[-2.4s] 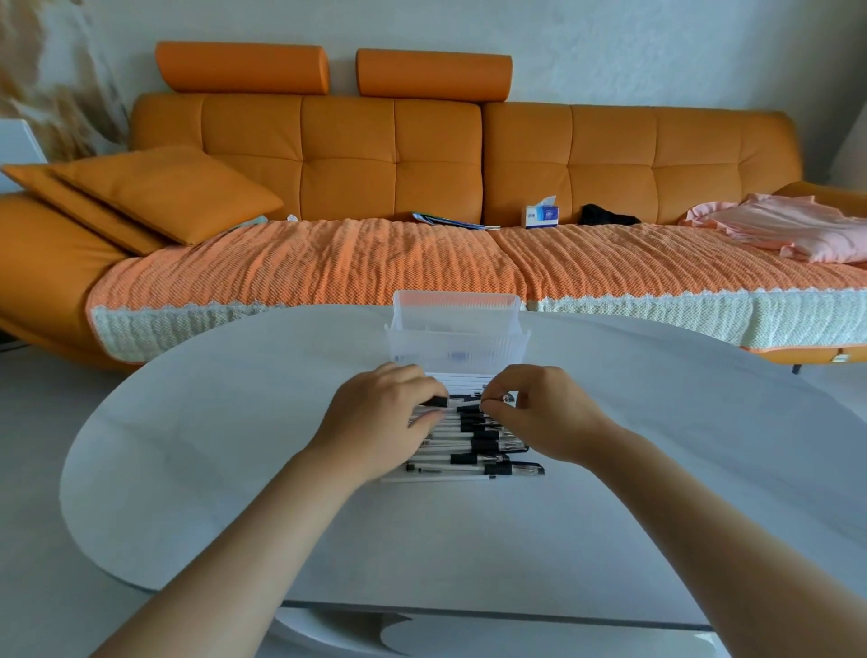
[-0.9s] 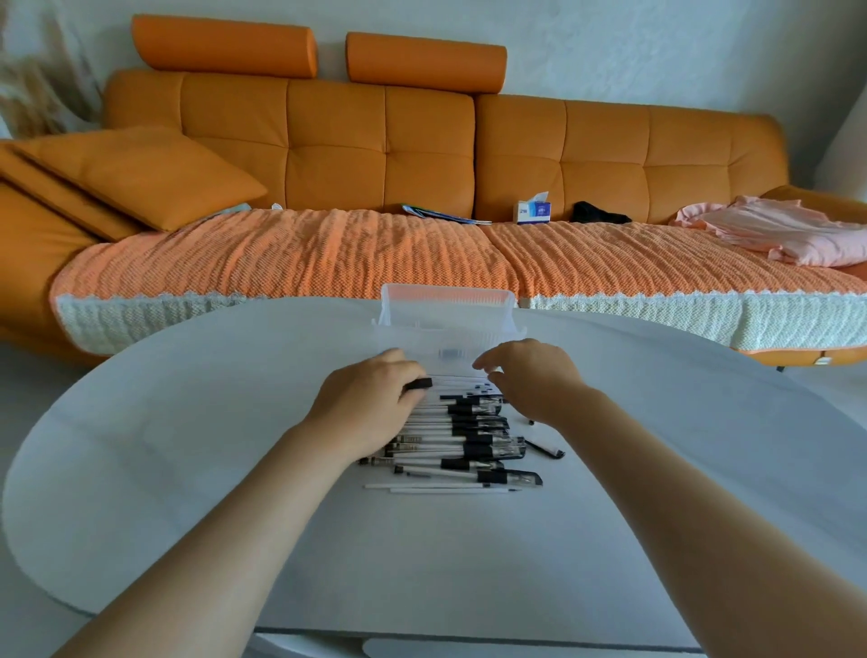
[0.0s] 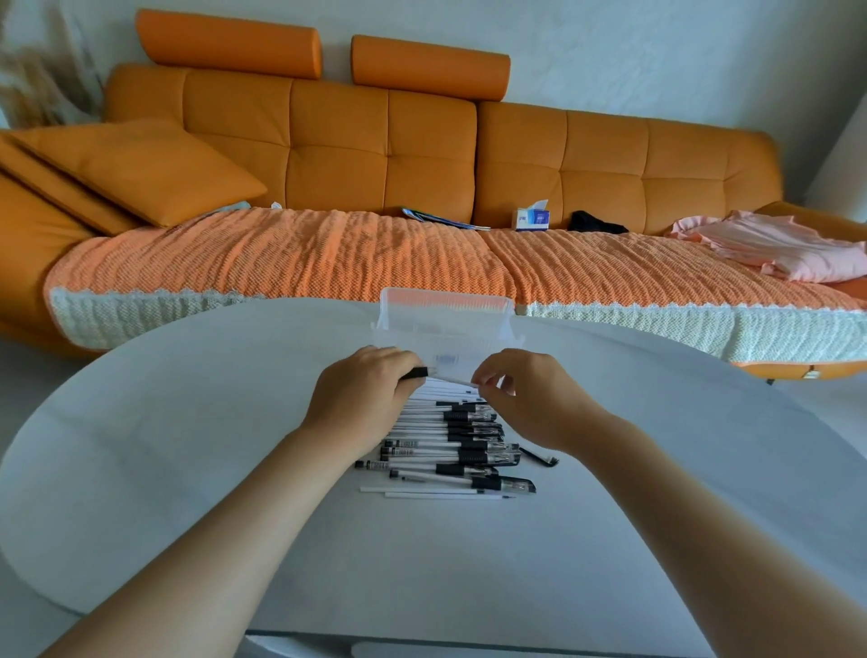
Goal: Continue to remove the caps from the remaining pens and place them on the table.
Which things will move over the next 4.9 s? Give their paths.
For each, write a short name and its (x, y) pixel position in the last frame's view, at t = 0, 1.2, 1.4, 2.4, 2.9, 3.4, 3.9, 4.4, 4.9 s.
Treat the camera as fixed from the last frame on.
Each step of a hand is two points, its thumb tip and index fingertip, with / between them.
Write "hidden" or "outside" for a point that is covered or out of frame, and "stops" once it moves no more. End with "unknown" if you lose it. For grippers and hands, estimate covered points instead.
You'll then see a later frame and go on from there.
gel pen with black grip: (396, 379) (406, 408) (401, 405) (420, 422) (455, 419) (461, 428) (452, 427) (439, 420) (432, 419)
white pen refill: (454, 381) (468, 401) (459, 399) (469, 422) (502, 421) hidden hidden hidden hidden
silver pen tip cone: hidden hidden hidden hidden hidden (537, 430) (528, 425) (520, 421) (491, 423)
left hand: (421, 373)/(421, 374) (442, 402)/(454, 392) (435, 400)/(446, 390) (475, 417)/(473, 417) (501, 424)/(501, 423) (508, 427)/(510, 431) (503, 428)/(502, 426) (484, 426)/(488, 419) (475, 421)/(479, 418)
right hand: (486, 382)/(471, 382) (492, 402)/(472, 376) (501, 399)/(492, 383) (483, 425)/(480, 421) (514, 419)/(514, 431) (533, 450)/(539, 449) (545, 429)/(530, 427) (524, 416)/(515, 418) (495, 427)/(493, 421)

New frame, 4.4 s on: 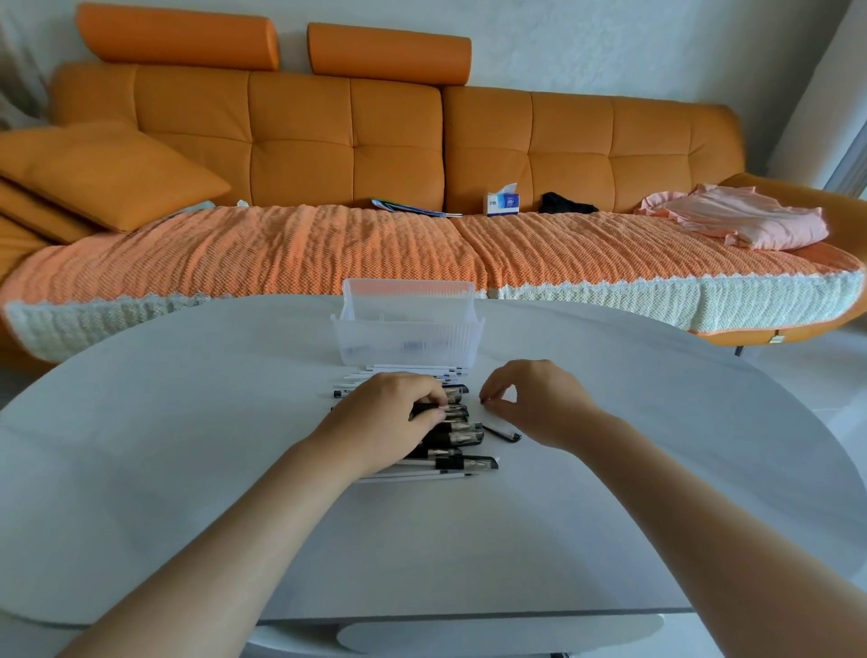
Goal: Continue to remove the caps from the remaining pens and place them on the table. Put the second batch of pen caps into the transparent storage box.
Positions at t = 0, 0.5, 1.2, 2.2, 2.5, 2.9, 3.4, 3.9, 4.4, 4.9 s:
gel pen with black grip: (400, 406) (393, 405) (395, 404) (411, 407) (411, 407) (408, 405) (412, 399) (414, 397) stops
clear pen cap with black clip: (501, 433) (501, 433) (501, 433) (501, 433) (501, 433) (501, 433) (501, 433) (501, 434) (499, 397) (475, 393)
silver pen tip cone: (484, 402) (452, 405) (440, 405) (458, 410) (459, 406) (460, 402) (461, 397) (465, 396) (467, 397) hidden
left hand: (444, 408)/(449, 402) (435, 404)/(439, 401) (435, 407)/(439, 405) (450, 411)/(447, 402) (450, 416)/(449, 405) (440, 408)/(447, 399) (445, 399)/(449, 391) (441, 392)/(445, 384) (443, 396)/(447, 390) (432, 390)/(439, 391)
right hand: (487, 397)/(479, 399) (456, 409)/(454, 403) (446, 406)/(445, 403) (452, 413)/(456, 409) (453, 405)/(456, 413) (455, 399)/(462, 409) (463, 394)/(464, 400) (485, 420)/(488, 415) (482, 399)/(480, 391) (457, 389)/(458, 391)

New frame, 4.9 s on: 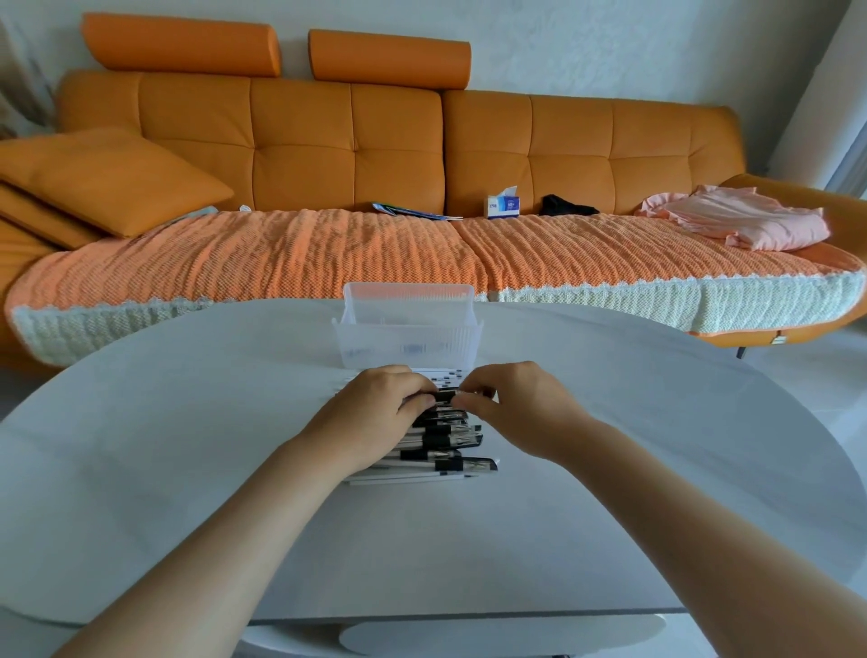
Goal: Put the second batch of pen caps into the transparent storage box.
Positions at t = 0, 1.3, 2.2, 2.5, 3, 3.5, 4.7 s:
gel pen with black grip: (420, 397) (404, 314) hidden hidden hidden hidden hidden
clear pen cap with black clip: (474, 395) (439, 307) hidden hidden hidden hidden hidden
left hand: (432, 393)/(439, 393) (365, 360)/(362, 304) (383, 366)/(382, 313) (424, 417)/(427, 397) (442, 474)/(435, 467) (445, 477)/(443, 474) (410, 421)/(409, 422)
right hand: (456, 392)/(457, 393) (440, 298)/(422, 302) (413, 324)/(406, 318) (468, 410)/(455, 414) (493, 460)/(485, 458) (503, 426)/(477, 430) (457, 412)/(457, 417)

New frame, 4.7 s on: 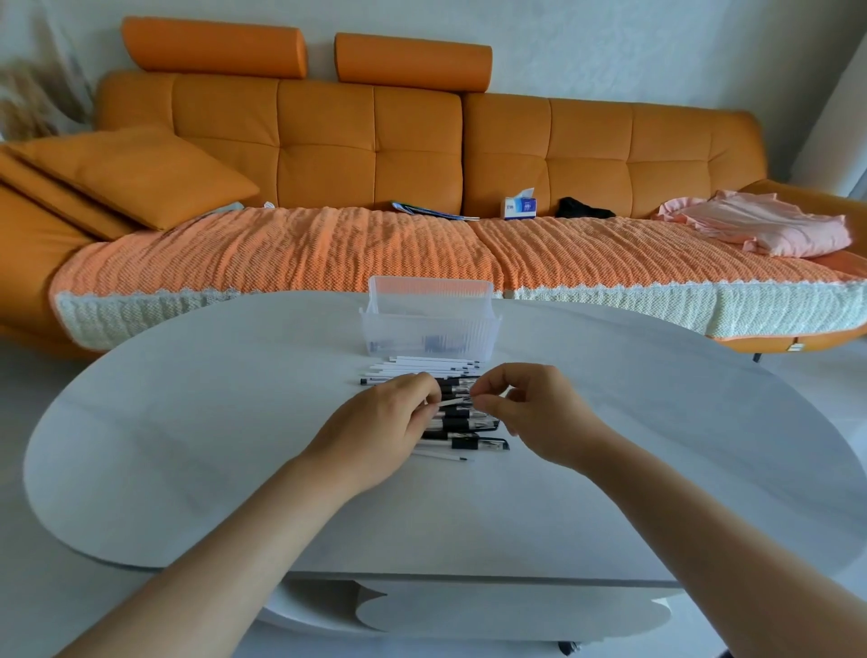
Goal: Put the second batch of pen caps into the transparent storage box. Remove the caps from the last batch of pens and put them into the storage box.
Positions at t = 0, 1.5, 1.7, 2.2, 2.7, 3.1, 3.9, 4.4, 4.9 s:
gel pen with black grip: (447, 442) (444, 433) (443, 415) (421, 405) (420, 397) (419, 393) (439, 400) (418, 405) (422, 406)
clear pen cap with black clip: (493, 444) (494, 428) (494, 412) (464, 405) hidden hidden hidden hidden hidden
silver pen tip cone: hidden hidden hidden hidden hidden (467, 393) (484, 403) (469, 408) (472, 406)
left hand: (434, 402)/(433, 404) (448, 449)/(448, 424) (446, 413)/(442, 382) (440, 408)/(441, 397) (438, 396)/(438, 391) (438, 394)/(437, 383) (460, 398)/(461, 391) (453, 398)/(449, 402) (450, 400)/(443, 411)
right hand: (477, 396)/(477, 400) (490, 429)/(494, 426) (486, 414)/(490, 409) (451, 402)/(452, 415) (451, 393)/(462, 410) (509, 397)/(498, 396) (491, 398)/(478, 399) (470, 408)/(469, 406) (458, 423)/(464, 397)

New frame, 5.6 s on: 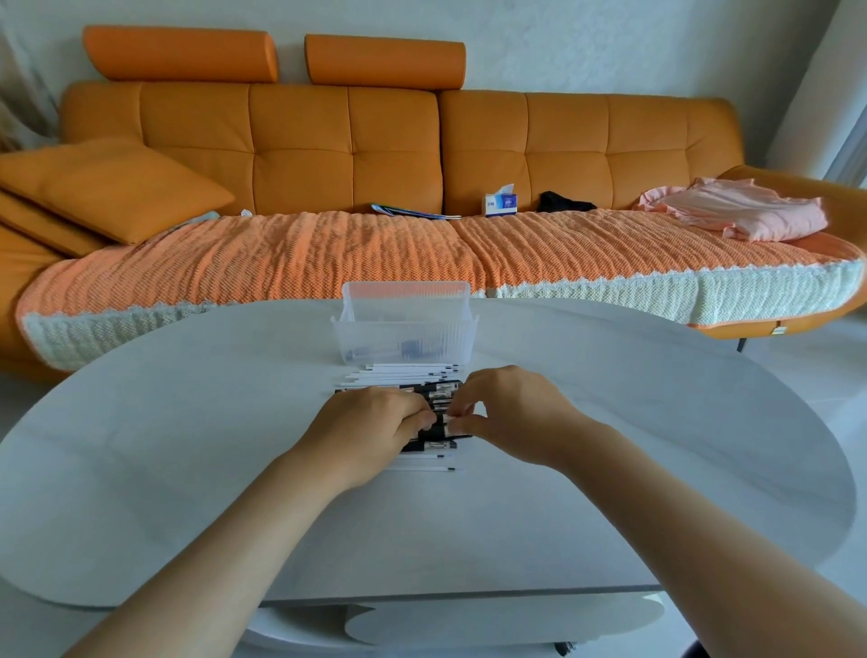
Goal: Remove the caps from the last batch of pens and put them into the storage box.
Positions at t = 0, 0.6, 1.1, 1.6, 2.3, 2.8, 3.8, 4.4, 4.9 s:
gel pen with black grip: (396, 418) (352, 413) (365, 414) (379, 445) (382, 438) (347, 369) (358, 373) (349, 376) (353, 380)
white pen refill: hidden (435, 410) (413, 420) (410, 457) (409, 472) stops
left hand: (430, 407)/(419, 422) (387, 409)/(384, 412) (412, 429)/(405, 413) (415, 456)/(417, 445) (421, 469)/(414, 444) (372, 362)/(376, 365) (386, 363)/(388, 363) (378, 363)/(386, 354) (382, 368)/(398, 364)
right hand: (447, 418)/(450, 414) (481, 405)/(480, 409) (448, 419)/(450, 420) (491, 402)/(493, 395) (479, 379)/(472, 375) (428, 361)/(417, 353) (435, 363)/(421, 361) (486, 362)/(468, 366) (479, 366)/(462, 369)

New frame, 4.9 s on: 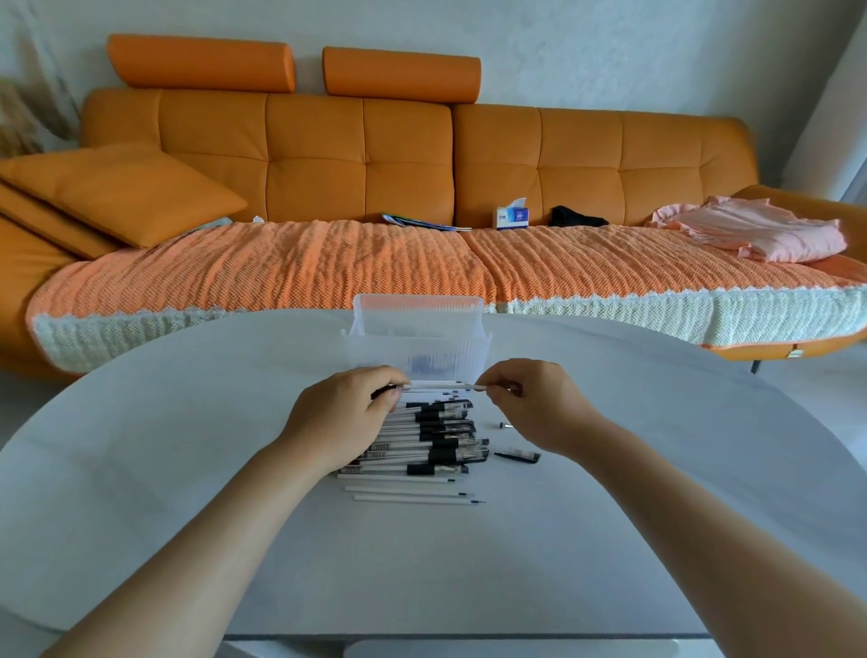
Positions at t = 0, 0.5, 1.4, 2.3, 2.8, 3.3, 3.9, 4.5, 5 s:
gel pen with black grip: (363, 397) (372, 405) (394, 412) (427, 411) (428, 404) (418, 410) (410, 408) stops
white pen refill: (436, 387) (430, 395) (440, 405) (489, 407) (493, 400) hidden hidden hidden hidden
silver pen tip cone: (505, 426) (505, 426) (505, 426) (505, 426) (505, 426) (505, 426) (498, 412) (460, 409) (458, 410)
left hand: (394, 385)/(410, 382) (410, 395)/(422, 389) (444, 408)/(440, 408) (486, 410)/(488, 417) (483, 402)/(485, 409) (467, 405)/(464, 407) (460, 408)/(458, 403) (454, 410)/(449, 407) (448, 412)/(452, 413)
right hand: (493, 386)/(476, 389) (472, 398)/(459, 377) (450, 410)/(454, 411) (507, 409)/(504, 426) (524, 412)/(530, 428) (516, 438)/(515, 433) (499, 412)/(493, 411) (465, 413)/(463, 410) (460, 410)/(459, 407)

